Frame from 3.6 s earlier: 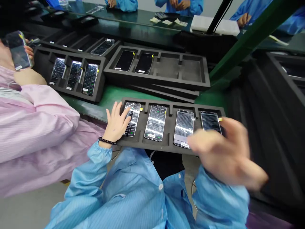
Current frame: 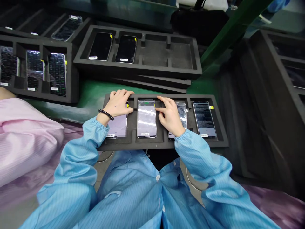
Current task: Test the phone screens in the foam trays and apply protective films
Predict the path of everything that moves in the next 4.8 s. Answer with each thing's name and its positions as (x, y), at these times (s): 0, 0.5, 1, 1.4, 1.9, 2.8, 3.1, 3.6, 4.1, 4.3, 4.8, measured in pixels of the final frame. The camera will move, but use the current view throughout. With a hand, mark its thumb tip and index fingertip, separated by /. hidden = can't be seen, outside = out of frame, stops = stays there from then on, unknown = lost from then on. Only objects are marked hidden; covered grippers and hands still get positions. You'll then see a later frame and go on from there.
left hand: (131, 108)/(133, 94) (129, 111)/(134, 93) (131, 109)/(133, 90) (114, 121)/(118, 111) (117, 113)/(121, 100) (108, 124)/(114, 114) (107, 124)/(113, 112) (130, 119)/(129, 110) (133, 113)/(129, 109) (128, 108)/(127, 103) (113, 110)/(104, 95)
right hand: (162, 112)/(153, 111) (161, 115)/(153, 115) (161, 115)/(154, 115) (156, 118)/(150, 115) (156, 108)/(153, 100) (154, 111)/(152, 105) (156, 110)/(153, 105) (156, 110)/(153, 106) (157, 110)/(153, 106) stops

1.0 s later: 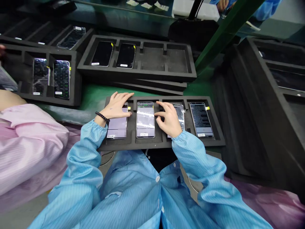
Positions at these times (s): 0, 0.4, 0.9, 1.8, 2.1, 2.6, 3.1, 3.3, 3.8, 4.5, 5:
left hand: (131, 110)/(133, 92) (115, 122)/(118, 112) (118, 114)/(121, 102) (109, 125)/(115, 115) (109, 124)/(114, 113) (130, 120)/(129, 111) (133, 114)/(129, 110) (128, 109)/(127, 104) (114, 111)/(105, 98) (116, 127)/(99, 106) (114, 119)/(116, 110)
right hand: (160, 116)/(153, 116) (155, 118)/(150, 115) (155, 109)/(152, 101) (153, 111)/(151, 107) stops

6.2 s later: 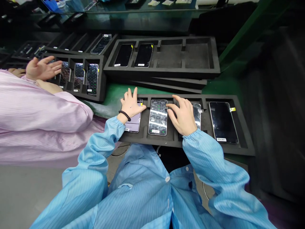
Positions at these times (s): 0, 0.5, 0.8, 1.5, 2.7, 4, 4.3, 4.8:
left hand: (143, 106)/(136, 88) (142, 106)/(135, 85) (122, 96)/(119, 87) (142, 105)/(134, 87) (141, 110)/(133, 88) (123, 123)/(125, 111) (134, 119)/(135, 109) (143, 120)/(143, 114)
right hand: (169, 109)/(166, 106) (170, 109)/(166, 106) (169, 109)/(166, 107) (169, 109)/(167, 107) (179, 118)/(175, 109) (179, 116)/(176, 109) stops

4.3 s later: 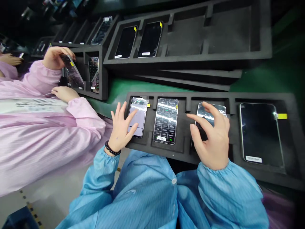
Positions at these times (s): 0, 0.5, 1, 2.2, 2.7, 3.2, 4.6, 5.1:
left hand: (137, 124)/(138, 111) (147, 125)/(148, 116) (129, 119)/(122, 104) (147, 109)/(136, 87) (147, 107)/(138, 86) (145, 106)/(136, 85) (147, 106)/(139, 86) (148, 108)/(137, 83)

